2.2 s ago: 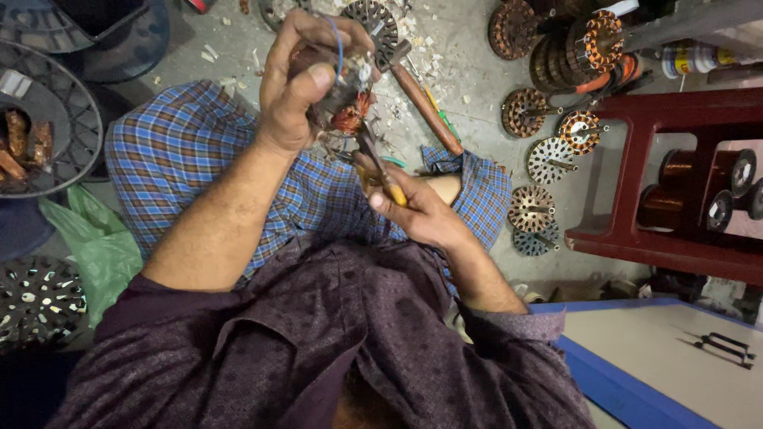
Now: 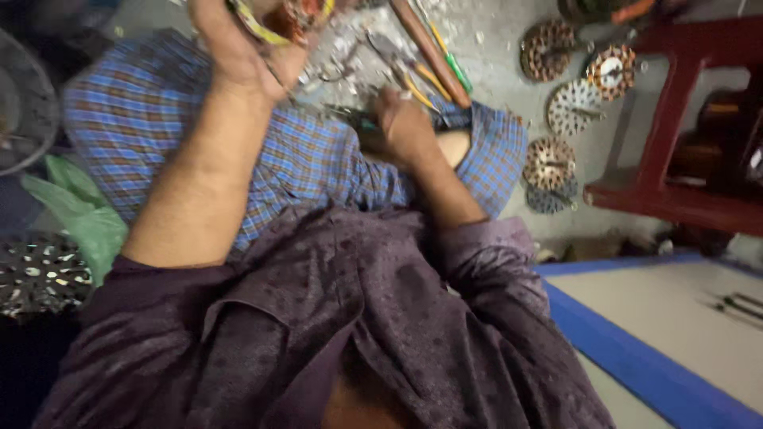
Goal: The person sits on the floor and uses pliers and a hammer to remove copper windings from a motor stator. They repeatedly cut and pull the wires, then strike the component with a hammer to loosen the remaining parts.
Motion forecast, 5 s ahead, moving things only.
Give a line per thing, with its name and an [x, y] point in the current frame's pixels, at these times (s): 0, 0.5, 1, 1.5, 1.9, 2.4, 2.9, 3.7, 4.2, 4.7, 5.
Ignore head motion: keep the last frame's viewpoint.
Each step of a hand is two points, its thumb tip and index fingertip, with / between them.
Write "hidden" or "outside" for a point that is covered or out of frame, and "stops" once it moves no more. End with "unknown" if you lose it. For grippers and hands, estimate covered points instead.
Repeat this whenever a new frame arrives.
motor stator core with yellow rim: [281, 14] outside outside [316, 5] [322, 26] [304, 3] [315, 24] [312, 12] outside outside outside
teal-handled long-nose pliers: [360, 119] [390, 88] [373, 102] [381, 92] [364, 125] [342, 150] [331, 138] [324, 114] [376, 80] [406, 130] [419, 95]
copper coil with white insulation: [298, 14] [292, 4] [303, 13] [326, 42] [337, 64] [323, 37] [328, 63] [317, 54] [367, 18] [295, 17] [318, 28]
right hand: [374, 130]/[381, 115] [394, 109]/[379, 106] [380, 117]/[356, 118] [383, 105]/[364, 114] [392, 128]/[361, 165] [368, 170]/[331, 181] [364, 137]/[323, 176] [316, 139]/[335, 159] [365, 106]/[386, 103] [392, 146]/[393, 137] [409, 124]/[423, 121]

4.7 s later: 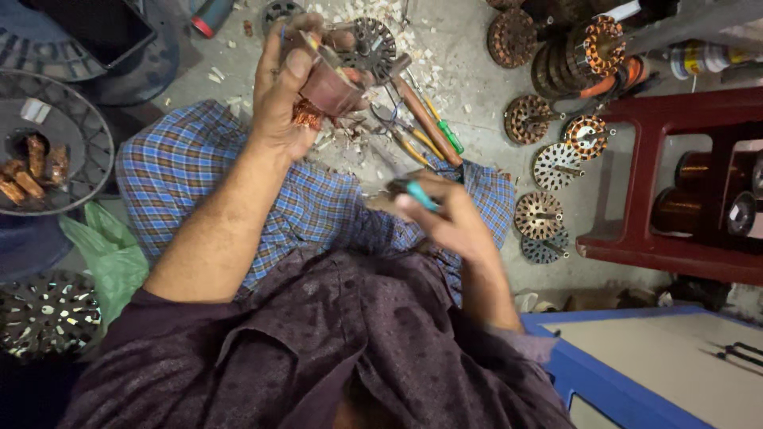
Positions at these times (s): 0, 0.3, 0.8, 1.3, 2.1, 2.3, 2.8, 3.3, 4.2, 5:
motor stator core with yellow rim: [325, 75] [337, 84] [340, 89] [326, 90] [341, 87] [339, 94] [340, 83] [335, 72] [332, 66] [369, 111]
teal-handled long-nose pliers: [408, 188] [414, 159] [418, 161] [410, 155] [397, 139] [398, 136] [378, 144] [375, 139] [372, 151] [366, 164]
copper coil with white insulation: [320, 101] [337, 110] [343, 113] [338, 115] [351, 116] [352, 118] [367, 86] [369, 72] [360, 58] [399, 103]
left hand: [297, 62]/[313, 20] [328, 85]/[337, 27] [338, 97]/[348, 31] [336, 95]/[336, 40] [370, 125]/[365, 59] [367, 123]/[347, 69] [379, 106]/[351, 57] [377, 91]/[345, 48] [333, 58]/[325, 34] [367, 85]/[379, 77]
right hand: [396, 201]/[397, 193] [410, 183]/[423, 180] [409, 187]/[423, 179] [389, 164]/[417, 172] [388, 153]/[395, 167] [392, 142]/[398, 167] [395, 136]/[382, 164] [394, 121]/[378, 150] [367, 159]/[391, 157] [406, 112]/[408, 95]

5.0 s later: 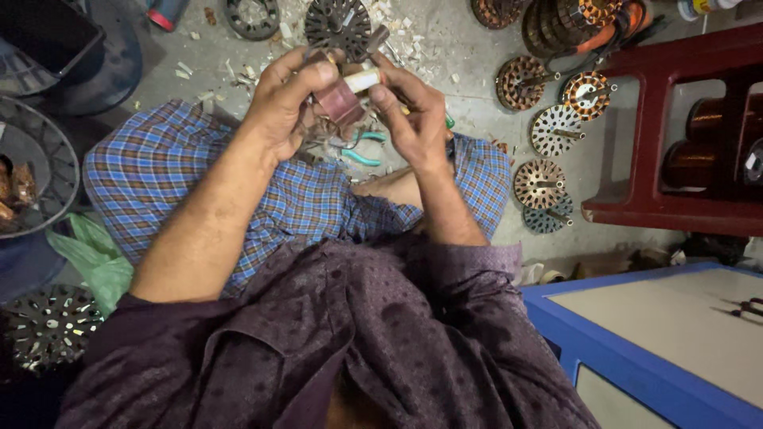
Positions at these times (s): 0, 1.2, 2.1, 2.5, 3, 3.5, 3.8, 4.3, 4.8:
motor stator core with yellow rim: [335, 95] [312, 90] [320, 96] stops
copper coil with white insulation: [364, 83] [462, 96] [411, 115] [404, 126] [420, 137] [411, 133] [399, 134] [391, 127] [384, 130]
white insulation paper piece: hidden hidden [430, 108] [407, 123] [436, 141] [428, 139] hidden hidden hidden
left hand: [324, 68]/[339, 58] [325, 109]/[306, 67] [382, 116]/[391, 111] [412, 140]/[409, 124] [413, 148]/[422, 128] [404, 144]/[395, 133] [400, 131]/[388, 127] [396, 139]/[385, 139] [397, 140]/[387, 122]
right hand: [373, 92]/[374, 74] [477, 101]/[465, 88] [419, 148]/[411, 136] [411, 141]/[408, 130] [438, 147]/[441, 128] [424, 144]/[433, 128] [410, 149]/[417, 133] [404, 138]/[413, 129] [395, 150]/[397, 137]

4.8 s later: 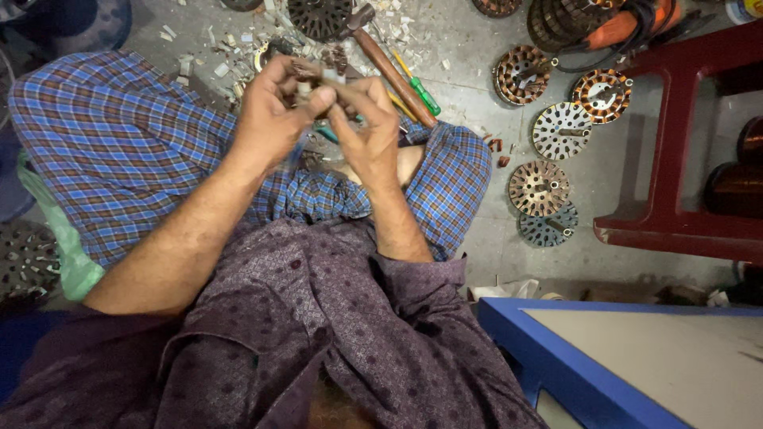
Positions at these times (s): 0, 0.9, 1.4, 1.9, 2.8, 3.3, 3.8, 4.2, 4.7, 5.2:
copper coil with white insulation: [317, 81] [315, 92] [315, 97] [303, 99] [325, 97] [328, 79] [330, 79] [330, 83] [174, 53] [271, 72]
white insulation paper piece: hidden [338, 106] [333, 113] [333, 101] [369, 81] [371, 119] [355, 126] [397, 86] [450, 36] hidden
left hand: [329, 92]/[318, 70] [317, 96]/[313, 82] [313, 99]/[291, 67] [310, 80]/[292, 81] [327, 119]/[321, 83] [329, 106]/[324, 80] [309, 81]/[312, 57] [313, 87]/[313, 58] [155, 54]/[138, 13] [266, 108]/[248, 57]
right hand: [333, 108]/[335, 93] [327, 110]/[344, 105] [324, 125]/[348, 113] [333, 110]/[340, 84] [384, 82]/[391, 76] [396, 72]/[389, 52] [365, 103]/[366, 89] [371, 96]/[375, 84] [462, 71]/[478, 50] [324, 123]/[335, 98]

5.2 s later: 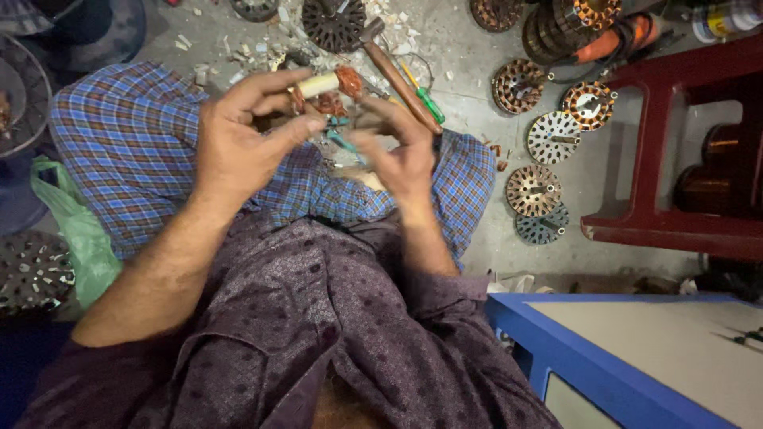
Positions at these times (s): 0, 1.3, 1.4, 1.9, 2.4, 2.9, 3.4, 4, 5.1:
copper coil with white insulation: [322, 91] [328, 101] [335, 114] [329, 116] [319, 115] [323, 112] [324, 119] stops
left hand: [315, 123]/[302, 77] [314, 130]/[305, 91] [324, 136]/[316, 111] [327, 143]/[313, 120] [316, 105]/[305, 112] [321, 126]/[314, 92] [322, 124]/[322, 105] [319, 124]/[317, 105] [299, 124]/[320, 108]
right hand: [358, 135]/[367, 112] [372, 127]/[404, 71] [342, 137]/[360, 82] [336, 134]/[336, 94] [325, 118]/[330, 94] [329, 114]/[338, 94] [335, 114]/[336, 99] [329, 118]/[336, 106] [404, 94]/[418, 81]

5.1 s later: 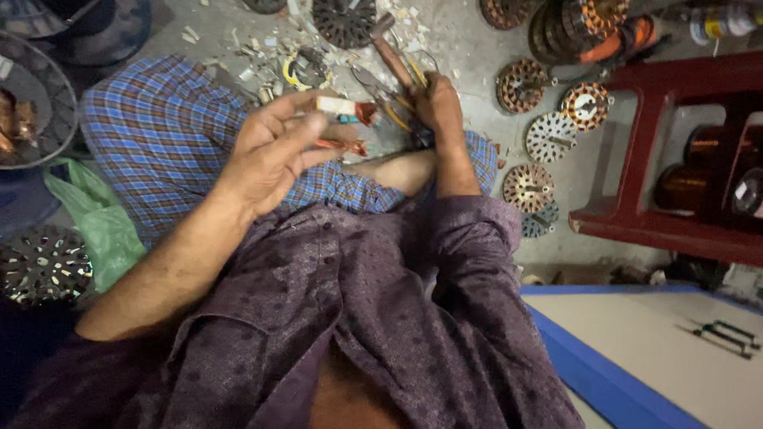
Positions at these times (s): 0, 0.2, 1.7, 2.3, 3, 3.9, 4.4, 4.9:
copper coil with white insulation: [341, 122] [332, 126] [325, 76] [327, 77] [323, 60] [404, 166] [331, 111] [361, 129]
green-handled screwdriver: [420, 79] [412, 80] [371, 140] [370, 141] [352, 167] [443, 75] [402, 107] [366, 164]
left hand: [314, 122]/[334, 105] [309, 108]/[323, 102] [298, 86]/[316, 59] [302, 92]/[318, 65] [319, 98]/[317, 59] [388, 178]/[394, 162] [343, 126]/[326, 105] [356, 144]/[355, 101]
right hand: [410, 84]/[423, 71] [403, 93]/[416, 84] [381, 159]/[380, 131] [383, 162]/[383, 132] [347, 178]/[349, 141] [446, 118]/[452, 81] [411, 123]/[413, 103] [389, 131]/[384, 106]

